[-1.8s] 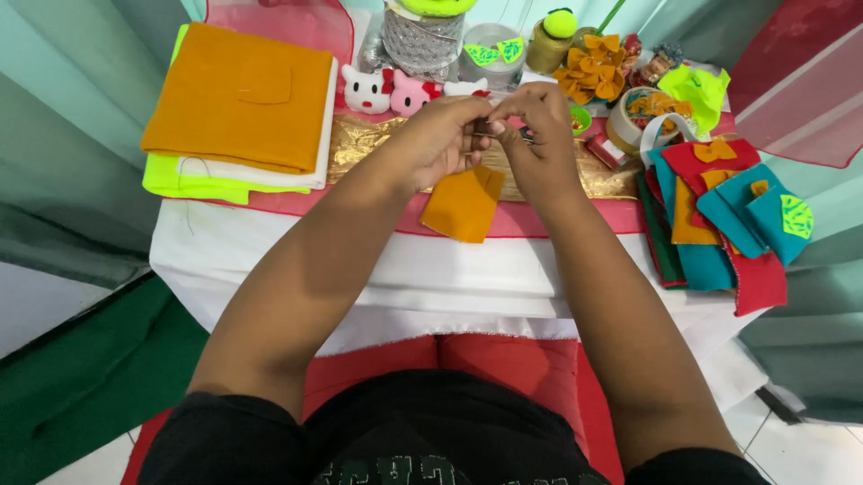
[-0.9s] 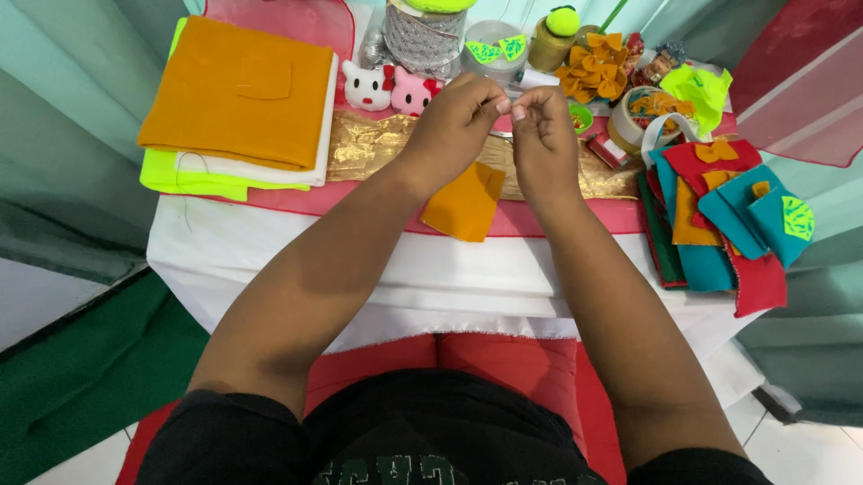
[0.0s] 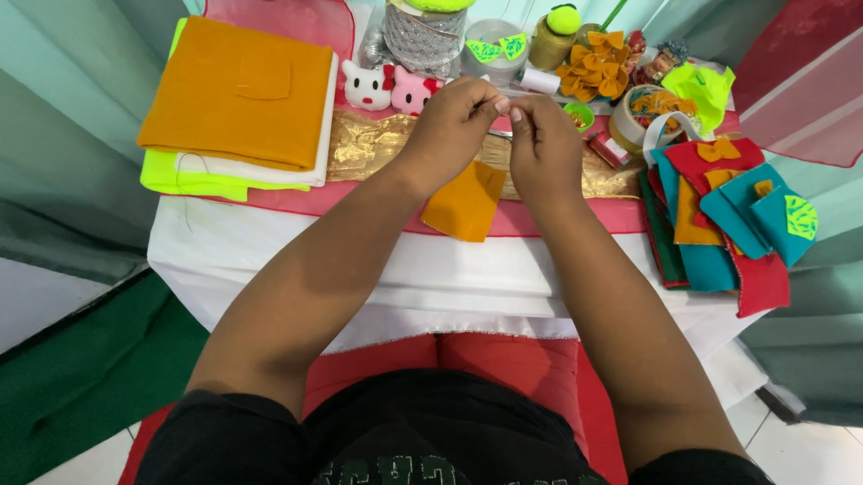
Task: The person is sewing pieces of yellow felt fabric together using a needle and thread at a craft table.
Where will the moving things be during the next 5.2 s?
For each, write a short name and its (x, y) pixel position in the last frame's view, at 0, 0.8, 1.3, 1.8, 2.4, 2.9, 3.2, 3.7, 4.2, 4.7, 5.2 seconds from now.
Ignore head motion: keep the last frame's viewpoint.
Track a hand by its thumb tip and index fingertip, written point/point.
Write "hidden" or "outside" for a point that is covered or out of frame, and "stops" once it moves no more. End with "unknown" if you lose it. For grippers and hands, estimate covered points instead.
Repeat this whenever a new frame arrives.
needle with white thread: (511, 106) (515, 103) (523, 94) (519, 108) (517, 108) (514, 108) (513, 109) (510, 110) (506, 111) stops
left hand: (504, 99)/(495, 123) (507, 96)/(511, 115) (496, 107)/(513, 86) (503, 116)/(519, 109) (501, 117)/(510, 109) (492, 111)/(503, 106) (492, 113)/(505, 108) (494, 112)/(501, 107) (494, 109)/(495, 109) (486, 101)/(488, 102) (483, 103)/(485, 105)
right hand: (517, 111)/(505, 109) (523, 109)/(515, 99) (542, 96)/(531, 101) (526, 110)/(514, 113) (518, 104)/(511, 114) (519, 108)/(509, 117) (516, 108)/(509, 120) (514, 110)/(507, 118) (508, 112)/(499, 118) (517, 112)/(512, 116) (515, 116)/(508, 121)

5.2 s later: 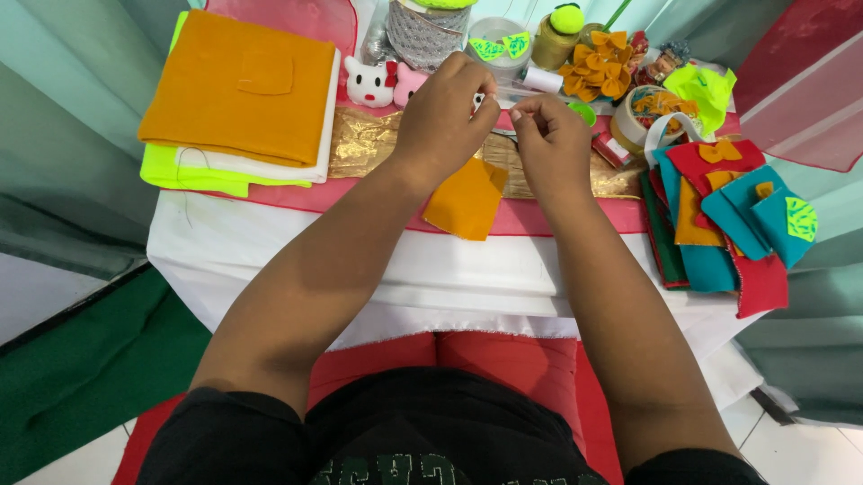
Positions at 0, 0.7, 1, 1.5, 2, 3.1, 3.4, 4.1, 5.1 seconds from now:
needle with white thread: (506, 106) (510, 97) (510, 101) (504, 112) (503, 102) (522, 97) (527, 109) (523, 98) (515, 110)
left hand: (487, 100)/(489, 102) (483, 92)/(484, 100) (479, 91)/(493, 80) (496, 105)/(502, 105) (485, 72)/(492, 82) (511, 106)/(512, 94) (519, 118)/(526, 115) (510, 100)/(510, 105) (512, 105)/(514, 107)
right hand: (518, 114)/(512, 119) (533, 107)/(526, 109) (528, 109)/(521, 113) (514, 118)/(502, 114) (517, 114)/(508, 117) (539, 97)/(535, 92) (533, 103)/(526, 95) (535, 101)/(535, 90) (517, 110)/(514, 111)

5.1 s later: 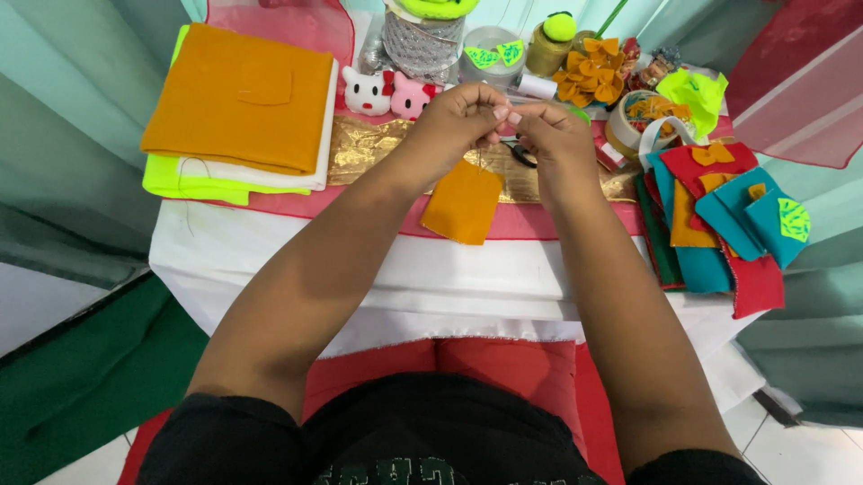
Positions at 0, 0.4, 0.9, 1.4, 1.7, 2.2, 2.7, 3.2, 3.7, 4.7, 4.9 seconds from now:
left hand: (507, 110)/(508, 112) (504, 108)/(507, 110) (500, 103)/(500, 105) (494, 109)/(499, 113) (489, 113)/(499, 111) (478, 102)/(495, 92) (502, 109)/(508, 109) (509, 112)/(511, 115) (500, 105)/(501, 114) (489, 100)/(492, 105) (490, 98)/(491, 103)
right hand: (512, 114)/(509, 115) (517, 111)/(512, 115) (509, 116)/(509, 116) (502, 122)/(501, 122) (499, 126)/(501, 121) (518, 117)/(515, 116) (518, 107)/(519, 109) (514, 109)/(514, 109) (522, 111)/(518, 91) (537, 110)/(531, 130) (539, 110)/(531, 127)

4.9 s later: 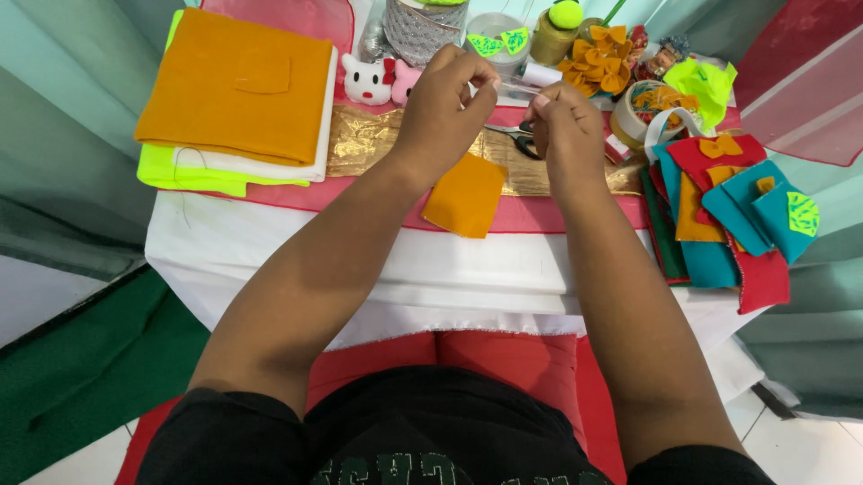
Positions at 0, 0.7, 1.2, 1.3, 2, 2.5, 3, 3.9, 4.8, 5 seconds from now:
small yellow felt piece: (464, 197) (464, 197) (464, 197) (464, 197) (464, 197) (464, 197) (464, 197) (465, 172) stops
needle with white thread: (518, 90) (525, 88) (525, 88) (525, 89) (527, 88) (579, 74) (591, 65) (523, 138) (512, 105) (513, 113)
left hand: (492, 89)/(493, 94) (491, 88)/(491, 96) (491, 89)/(491, 97) (491, 90)/(492, 97) (478, 81)/(478, 92) (466, 94)/(460, 112) (458, 106)/(466, 121) (458, 126)/(471, 89) (510, 90)/(535, 143) (500, 87)/(515, 106)
right hand: (542, 101)/(534, 119) (555, 95)/(544, 115) (560, 94)/(547, 113) (560, 93)/(546, 112) (565, 98)/(564, 120) (632, 70)/(616, 79) (638, 62)/(638, 52) (583, 142)/(584, 158) (529, 107)/(517, 111) (519, 120)/(513, 114)

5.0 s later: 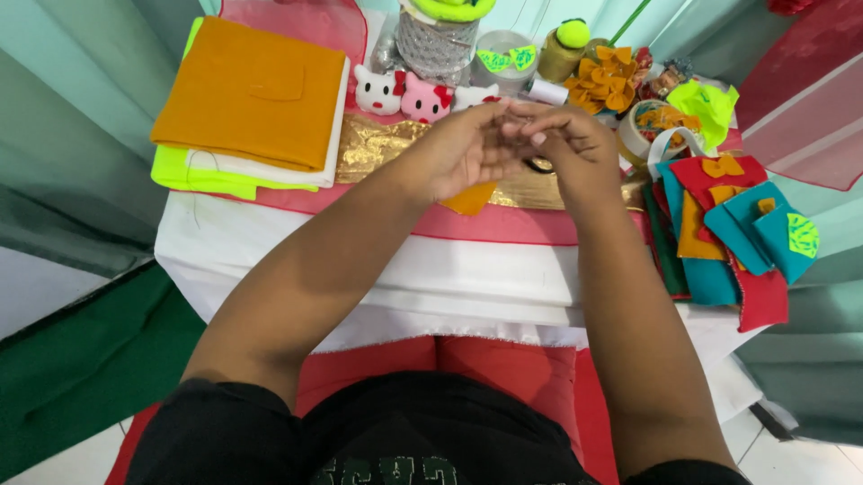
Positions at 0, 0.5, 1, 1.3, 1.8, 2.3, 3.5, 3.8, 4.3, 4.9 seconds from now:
black-handled scissors: (537, 162) (537, 162) (537, 162) (535, 148) (534, 153) (547, 152) (532, 154) (531, 154) (536, 143) (535, 161)
needle with white thread: (519, 127) (511, 139) (498, 145) (496, 148) (491, 145) (481, 143) (486, 144) (485, 143) (473, 158) (493, 149)
left hand: (508, 101)/(522, 120) (485, 81)/(492, 96) (484, 84)/(497, 95) (505, 106)/(531, 77) (491, 70)/(517, 66) (471, 53)/(507, 53) (490, 69)/(520, 70) (490, 68)/(519, 72) (467, 56)/(491, 60) (483, 62)/(532, 72)
right hand: (525, 133)/(520, 128) (544, 140)/(532, 145) (519, 157)/(502, 166) (562, 166)/(533, 142) (536, 168)/(538, 156) (543, 161)/(531, 140) (539, 160)/(515, 142) (543, 159)/(515, 143) (547, 151)/(531, 136) (528, 129)/(517, 116)

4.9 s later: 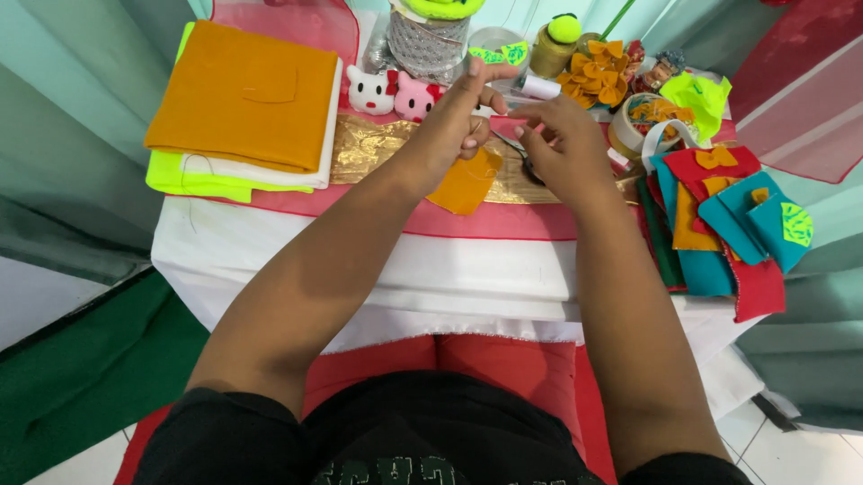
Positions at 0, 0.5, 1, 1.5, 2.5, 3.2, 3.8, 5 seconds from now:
needle with white thread: (485, 145) (494, 146) (497, 140) (528, 111) (549, 107) (574, 89) (501, 113) (493, 128)
left hand: (472, 59)/(522, 68) (503, 93)/(533, 91) (505, 92)/(534, 95) (510, 115)/(508, 136) (505, 122)/(514, 135) (495, 93)/(488, 110) (494, 112)/(489, 124) (469, 129)/(464, 138)
right hand: (520, 125)/(509, 113) (495, 143)/(481, 133) (505, 138)/(501, 137) (547, 102)/(543, 98) (593, 87)/(586, 77) (657, 77)/(653, 78) (568, 121)/(588, 59) (510, 133)/(514, 136)

